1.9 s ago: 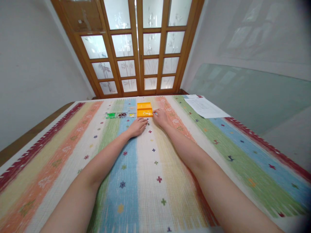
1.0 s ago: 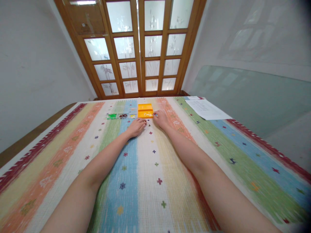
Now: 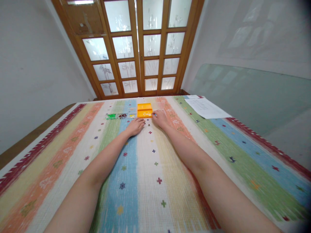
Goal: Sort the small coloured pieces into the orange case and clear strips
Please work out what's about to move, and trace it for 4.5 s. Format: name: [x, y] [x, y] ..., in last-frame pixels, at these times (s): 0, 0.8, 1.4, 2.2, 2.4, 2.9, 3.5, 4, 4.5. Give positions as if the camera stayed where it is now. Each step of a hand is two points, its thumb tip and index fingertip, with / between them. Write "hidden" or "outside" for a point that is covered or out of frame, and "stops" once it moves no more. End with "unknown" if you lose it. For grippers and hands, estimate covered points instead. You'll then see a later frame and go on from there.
left hand: [144, 125]/[146, 123] [142, 124]/[145, 124] [140, 125]/[141, 125] [124, 116]/[126, 114] [119, 115]/[120, 113] [124, 115]/[124, 112] [138, 123]/[142, 122] stops
right hand: [153, 115]/[152, 116] [153, 115]/[152, 116] [154, 115]/[152, 116] [153, 115]/[151, 116] [153, 115]/[151, 116] [142, 124]/[142, 125] [142, 127]/[141, 128] [146, 121]/[145, 122] [156, 113]/[153, 113]

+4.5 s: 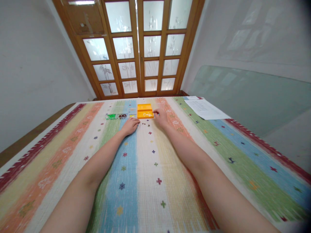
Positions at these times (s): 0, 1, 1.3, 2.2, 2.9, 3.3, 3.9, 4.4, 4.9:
left hand: [138, 124]/[142, 123] [138, 125]/[141, 123] [137, 123]/[141, 122] [126, 117]/[128, 114] [142, 127]/[146, 126] [141, 125]/[145, 125] [120, 116]/[123, 114] [116, 119]/[119, 115] [130, 119]/[134, 118]
right hand: [156, 114]/[153, 114] [166, 112]/[163, 110] [166, 112]/[163, 110] [165, 111]/[162, 111] [160, 113]/[157, 112] stops

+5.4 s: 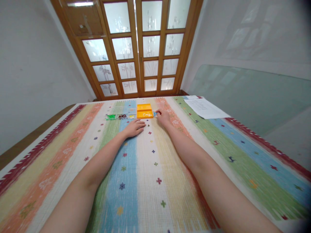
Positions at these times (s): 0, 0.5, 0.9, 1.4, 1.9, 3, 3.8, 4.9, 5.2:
left hand: [144, 129]/[147, 127] [142, 126]/[146, 125] [132, 120]/[135, 117] [122, 118]/[123, 115] [123, 119]/[124, 114] [127, 119]/[130, 116] [146, 131]/[151, 126] [146, 129]/[149, 127] [145, 127]/[148, 126]
right hand: [159, 113]/[155, 113] [158, 113]/[155, 112] [157, 113]/[154, 113] [158, 114]/[155, 113] [158, 114]/[155, 113] [139, 128]/[137, 129] [159, 112]/[158, 113] stops

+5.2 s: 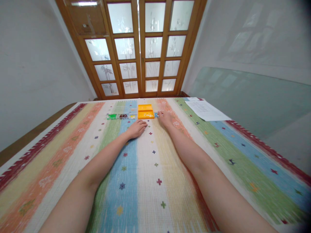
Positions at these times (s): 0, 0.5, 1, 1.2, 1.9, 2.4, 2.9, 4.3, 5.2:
left hand: [145, 128]/[148, 127] [143, 126]/[146, 126] [139, 122]/[143, 123] [141, 126]/[145, 125] [141, 125]/[145, 124] [143, 128]/[147, 126] [137, 120]/[140, 117] [128, 117]/[129, 114] [140, 125]/[141, 120]
right hand: [161, 112]/[159, 115] [160, 112]/[158, 115] [160, 112]/[158, 116] [159, 111]/[157, 116] [159, 113]/[158, 116] [159, 112]/[157, 116] [158, 113]/[157, 116] [162, 111]/[162, 106] unknown

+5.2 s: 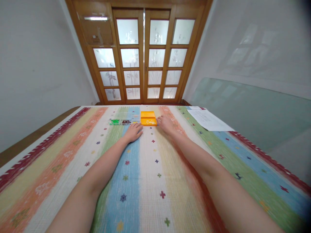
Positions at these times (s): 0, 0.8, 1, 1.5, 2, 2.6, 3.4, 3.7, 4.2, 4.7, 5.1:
left hand: [142, 132]/[143, 127] [143, 132]/[144, 127] [143, 132]/[144, 126] [143, 133]/[144, 126] [142, 132]/[144, 126] [138, 124]/[139, 118] [138, 130]/[141, 124] [137, 128]/[140, 124] [136, 124]/[137, 124] [134, 125]/[137, 124] [130, 117]/[133, 112]

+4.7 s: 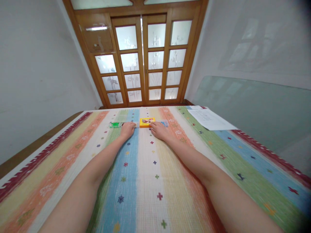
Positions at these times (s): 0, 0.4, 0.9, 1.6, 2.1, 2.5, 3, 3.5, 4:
left hand: [133, 127]/[136, 126] [130, 120]/[132, 115] [128, 127]/[129, 124] [126, 129]/[129, 126] [125, 129]/[127, 124] [125, 129]/[127, 124] [125, 129]/[128, 124] [119, 119]/[118, 112] [115, 127]/[117, 123]

